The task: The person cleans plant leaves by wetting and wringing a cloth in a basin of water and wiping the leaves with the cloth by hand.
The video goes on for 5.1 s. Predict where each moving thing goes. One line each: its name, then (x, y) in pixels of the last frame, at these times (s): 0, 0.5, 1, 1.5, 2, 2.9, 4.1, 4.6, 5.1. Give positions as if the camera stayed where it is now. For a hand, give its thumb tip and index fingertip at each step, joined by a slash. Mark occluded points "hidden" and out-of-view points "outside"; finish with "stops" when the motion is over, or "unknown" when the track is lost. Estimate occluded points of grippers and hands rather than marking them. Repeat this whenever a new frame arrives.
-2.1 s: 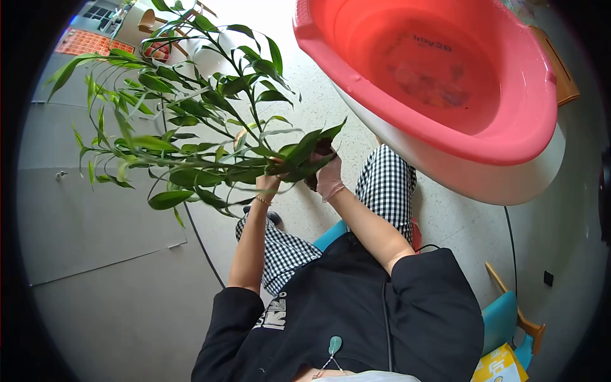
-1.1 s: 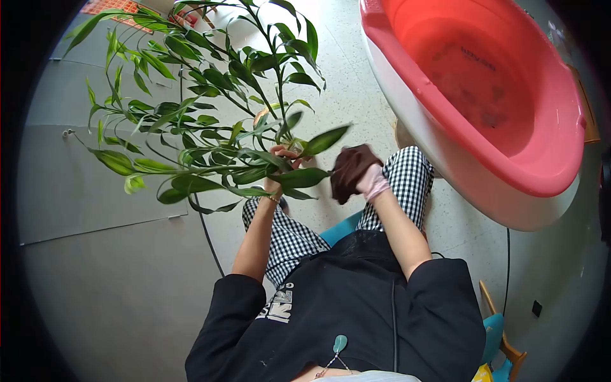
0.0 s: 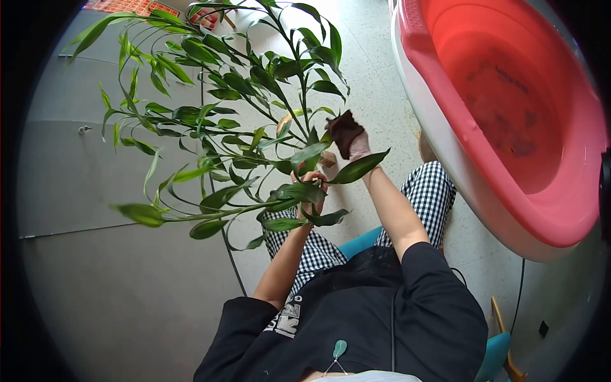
dark brown cloth: (344, 132) (376, 166) (357, 172) (360, 170) (356, 156) (365, 111) (344, 189) (317, 137) (280, 149)
lucky bamboo plant in a glass vase: (248, 129) (253, 134) (255, 126) (251, 118) (254, 115) (257, 114) (291, 104) (291, 104) (281, 113)
left hand: (323, 183)/(322, 179) (329, 177)/(315, 160) (329, 171)/(324, 161) (278, 136)/(304, 128) (323, 150)/(324, 143) (327, 149)/(323, 164) (295, 299)/(292, 298) (298, 202)/(297, 193) (267, 158)/(274, 154)
right hand: (333, 132)/(335, 128) (360, 167)/(356, 156) (347, 174)/(340, 163) (338, 160)/(341, 147) (341, 150)/(336, 144) (365, 98)/(360, 95) (355, 165)/(343, 169) (307, 132)/(306, 135) (276, 148)/(273, 150)

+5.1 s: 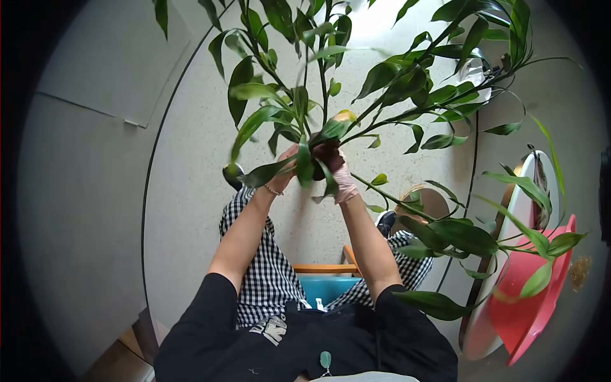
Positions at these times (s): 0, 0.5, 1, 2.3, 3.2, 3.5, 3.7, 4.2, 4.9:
dark brown cloth: (326, 153) (333, 141) (324, 142) (394, 202) (387, 179) (386, 224) (370, 256) (365, 257) (363, 250)
lucky bamboo plant in a glass vase: (348, 110) (351, 101) (347, 106) (377, 106) (387, 113) (378, 116) (377, 107) (377, 107) (349, 113)
left hand: (302, 151)/(310, 149) (314, 151)/(318, 149) (310, 152)/(316, 150) (378, 178)/(374, 176) (403, 144)/(401, 151) (400, 139)/(397, 145) (393, 167)/(382, 159) (337, 247)/(339, 240) (327, 168)/(322, 165)
right hand: (323, 149)/(314, 145) (326, 140)/(323, 134) (336, 133)/(323, 131) (413, 211)/(416, 200) (404, 152)/(395, 153) (399, 213)/(392, 205) (391, 240)/(372, 237) (360, 260)/(358, 246) (369, 238)/(361, 240)

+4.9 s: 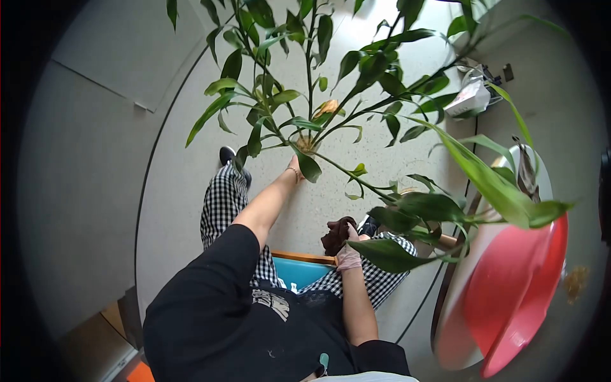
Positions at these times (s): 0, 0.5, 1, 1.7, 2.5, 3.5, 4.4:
dark brown cloth: (338, 236) (335, 234) hidden hidden (297, 203) hidden (278, 179)
lucky bamboo plant in a glass vase: (334, 105) (336, 104) (358, 101) (354, 105) (299, 114) (293, 94) (291, 69)
left hand: (311, 157)/(308, 155) (309, 152)/(305, 153) (291, 149)/(291, 149) (281, 157)/(282, 156) (226, 174)/(236, 168) (391, 306)/(403, 291) (351, 134)/(348, 145)
right hand: (345, 224)/(337, 226) (343, 224)/(336, 222) (349, 231)/(343, 229) (384, 181)/(371, 166) (315, 164)/(305, 144) (294, 171)/(283, 160) (279, 169)/(280, 146)

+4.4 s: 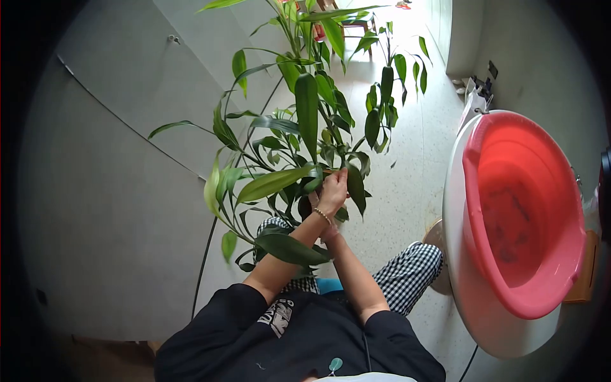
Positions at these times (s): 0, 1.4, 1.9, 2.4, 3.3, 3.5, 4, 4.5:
dark brown cloth: (307, 205) (319, 214) (314, 230) (321, 229) (356, 242) (360, 247) (362, 248) (355, 253)
lucky bamboo plant in a glass vase: (305, 138) (314, 154) (304, 148) (308, 162) (314, 174) (303, 180) (284, 172) (276, 183)
left hand: (343, 167)/(346, 176) (263, 271)/(266, 274) (199, 204)/(203, 194) (186, 173)/(192, 175) (173, 157)/(179, 160) (171, 155)/(179, 159) (182, 165)/(191, 165) (194, 258)/(202, 255)
right hand: (306, 197)/(307, 185) (325, 195)/(321, 187) (324, 200)/(321, 190) (328, 202)/(324, 192) (373, 224)/(364, 214) (377, 230)/(368, 225) (363, 238)/(360, 237) (368, 233)/(357, 235)

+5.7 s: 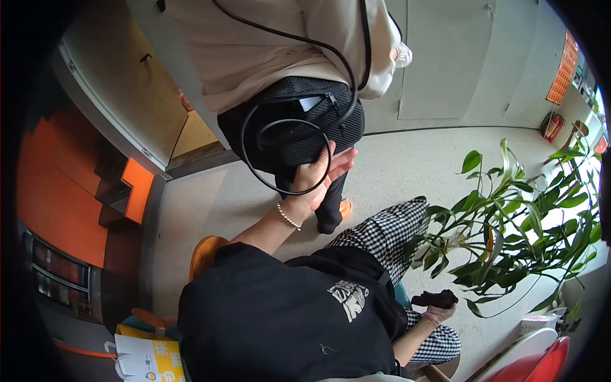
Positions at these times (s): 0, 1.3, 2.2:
dark brown cloth: (434, 300) (431, 299) (362, 162)
looped black cable: (289, 151) (247, 62) (260, 58)
left hand: (327, 146)/(342, 144) (292, 30)/(301, 33) (311, 22)/(319, 24)
right hand: (455, 302)/(452, 293) (452, 296)/(442, 290) (354, 138)/(368, 85)

